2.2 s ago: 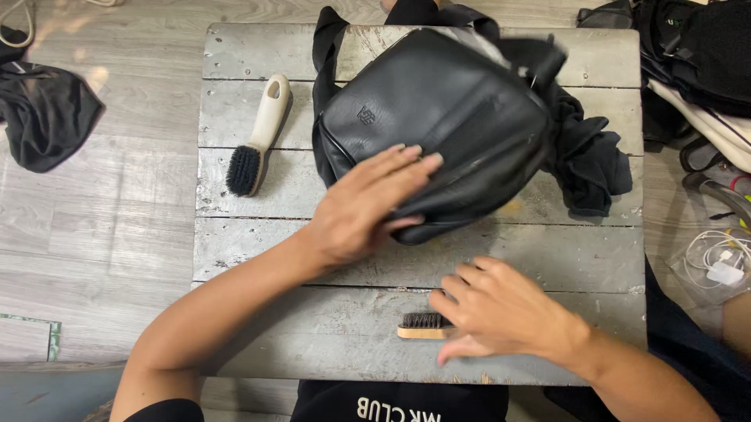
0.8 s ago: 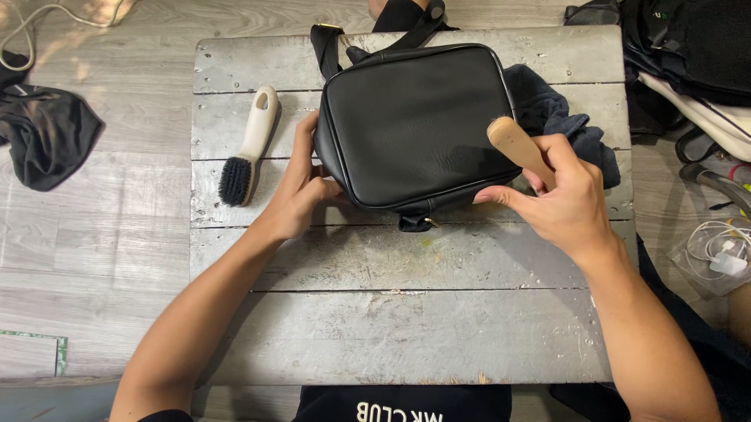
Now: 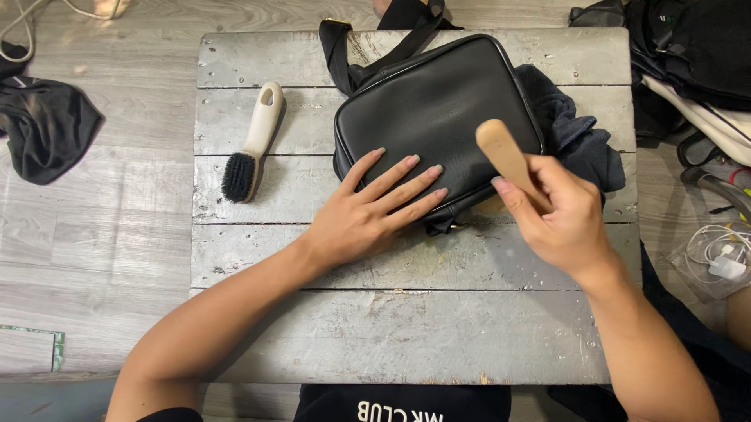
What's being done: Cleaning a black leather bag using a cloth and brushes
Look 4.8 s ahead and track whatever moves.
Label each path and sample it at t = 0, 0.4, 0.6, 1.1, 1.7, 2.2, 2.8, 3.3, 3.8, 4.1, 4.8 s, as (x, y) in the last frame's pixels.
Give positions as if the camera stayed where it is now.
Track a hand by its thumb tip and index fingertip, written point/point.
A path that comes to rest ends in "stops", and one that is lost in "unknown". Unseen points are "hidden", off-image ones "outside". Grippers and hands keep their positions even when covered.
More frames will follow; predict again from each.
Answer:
black leather bag: (437, 131) (440, 131) (440, 128) (442, 132) (438, 131) (439, 131) (439, 134) (423, 132) (386, 115) (402, 119) (444, 139)
small wooden brush: (512, 164) (472, 184) (455, 188) (473, 171) (528, 132) (489, 145) (414, 216) (411, 224) (634, 89) (522, 123) (418, 217)
left hand: (413, 214)/(445, 193) (417, 233)/(422, 167) (371, 155)/(327, 94) (375, 169)/(345, 99) (373, 167)/(345, 96) (370, 167)/(345, 92) (375, 155)/(347, 100) (337, 133)/(328, 94) (299, 124)/(287, 86) (320, 122)/(314, 87) (365, 154)/(364, 106)
right hand: (502, 184)/(516, 175) (485, 205)/(476, 173) (482, 203)/(455, 178) (493, 181)/(472, 154) (531, 155)/(533, 118) (495, 177)/(482, 140) (438, 236)/(407, 211) (448, 234)/(410, 219) (628, 126)/(650, 86) (532, 148)/(536, 115) (438, 236)/(415, 214)

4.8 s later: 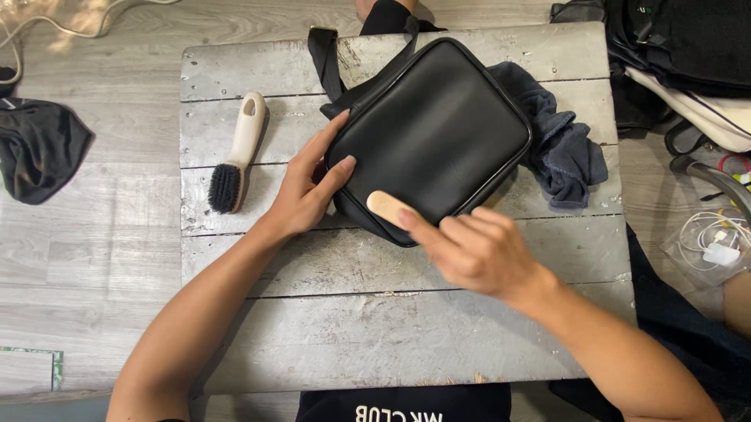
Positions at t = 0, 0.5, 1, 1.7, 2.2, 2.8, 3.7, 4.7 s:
small wooden brush: (405, 219) (427, 186) (489, 133) (405, 219) (398, 215) (454, 79) (397, 192) (477, 129)
left hand: (349, 160)/(346, 112) (344, 155)/(350, 119) (342, 150)/(340, 134) (340, 146)/(334, 167) (346, 154)/(333, 177) (337, 149)/(331, 179) (347, 150)/(327, 176) (345, 149)/(337, 177)
right hand: (425, 237)/(401, 216) (458, 196)/(426, 176) (515, 145)/(493, 116) (426, 245)/(403, 216) (421, 233)/(395, 211) (455, 104)/(447, 65) (419, 208)/(392, 184) (492, 147)/(474, 114)

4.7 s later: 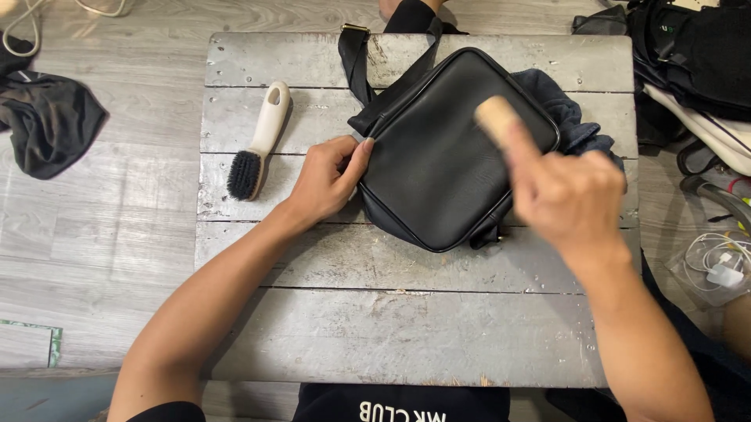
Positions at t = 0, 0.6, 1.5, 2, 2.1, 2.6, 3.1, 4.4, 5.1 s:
small wooden brush: (507, 132) (456, 186) (438, 205) (438, 209) (505, 144) (520, 123) (445, 167) (417, 125) (420, 170)
left hand: (369, 143)/(357, 171) (359, 132)/(336, 163) (354, 131)/(335, 162) (355, 133)/(339, 164) (356, 133)/(338, 164) (358, 137)/(339, 167) (360, 136)/(349, 165) (349, 133)/(345, 166) (371, 145)/(346, 170)
right hand: (519, 152)/(506, 117) (475, 206)/(454, 178) (457, 219)/(428, 188) (460, 218)/(442, 199) (512, 159)/(512, 122) (521, 141)/(522, 106) (465, 187)/(443, 162) (427, 154)/(403, 106) (432, 185)/(411, 142)

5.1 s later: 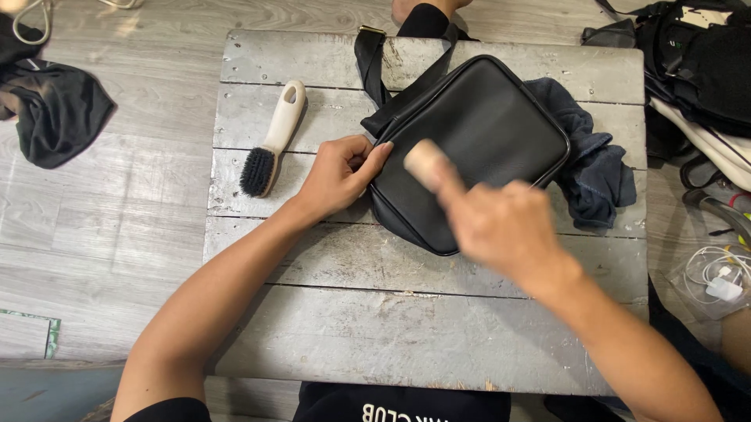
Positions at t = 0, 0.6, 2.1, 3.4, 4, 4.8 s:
small wooden brush: (438, 175) (497, 168) (482, 207) (529, 117) (487, 113) (478, 90)
right hand: (448, 189)/(430, 147) (507, 183)/(498, 156) (494, 216)/(461, 199) (538, 134)/(529, 99) (500, 129)/(475, 97) (480, 109)/(476, 65)

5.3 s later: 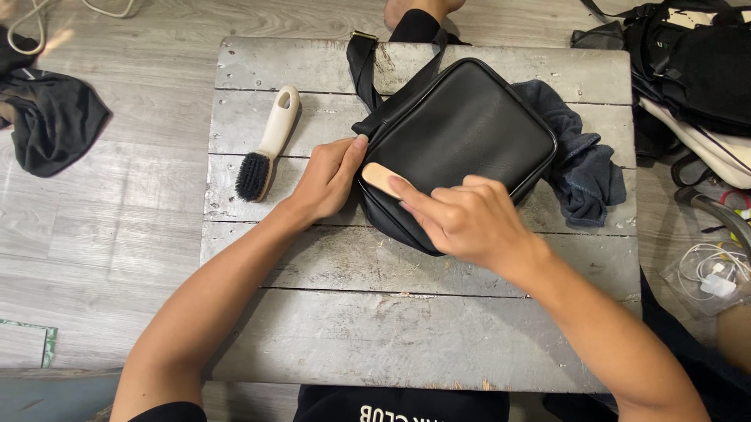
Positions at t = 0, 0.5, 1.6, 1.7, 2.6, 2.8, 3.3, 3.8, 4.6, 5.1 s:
small wooden brush: (398, 189) (442, 141) (483, 167) (504, 152) (479, 180) (465, 203) (515, 165) (544, 148) (520, 145) (490, 165)
left hand: (360, 138)/(354, 172) (369, 142)/(359, 172) (381, 154)/(350, 174) stops
right hand: (415, 205)/(389, 182) (453, 163)/(432, 129) (498, 175)/(478, 141) (502, 168)/(504, 137) (484, 190)/(474, 148) (479, 209)/(446, 188) (543, 178)/(508, 147) (557, 169)/(539, 138) (525, 172)/(513, 140) (502, 183)/(486, 160)

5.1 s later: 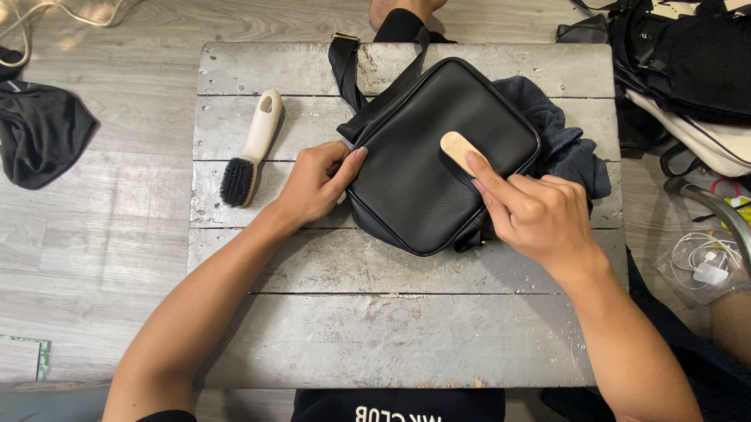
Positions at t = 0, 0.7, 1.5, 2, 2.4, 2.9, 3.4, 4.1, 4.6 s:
small wooden brush: (473, 163) (486, 130) (472, 89) (380, 175) (383, 210) (472, 157) (507, 149) (517, 138) (500, 146)
left hand: (363, 150)/(344, 178) (361, 153)/(336, 175) (353, 145)/(345, 174) (347, 144)/(336, 173) (357, 149)/(338, 176) (360, 152)/(337, 176) (358, 149)/(336, 175) stops
right hand: (486, 181)/(469, 159) (488, 149)/(487, 106) (469, 113)/(459, 78) (396, 192)/(367, 163) (399, 227)/(372, 200) (484, 165)/(466, 127) (513, 169)/(506, 135) (548, 158)/(516, 123) (507, 167)/(500, 133)

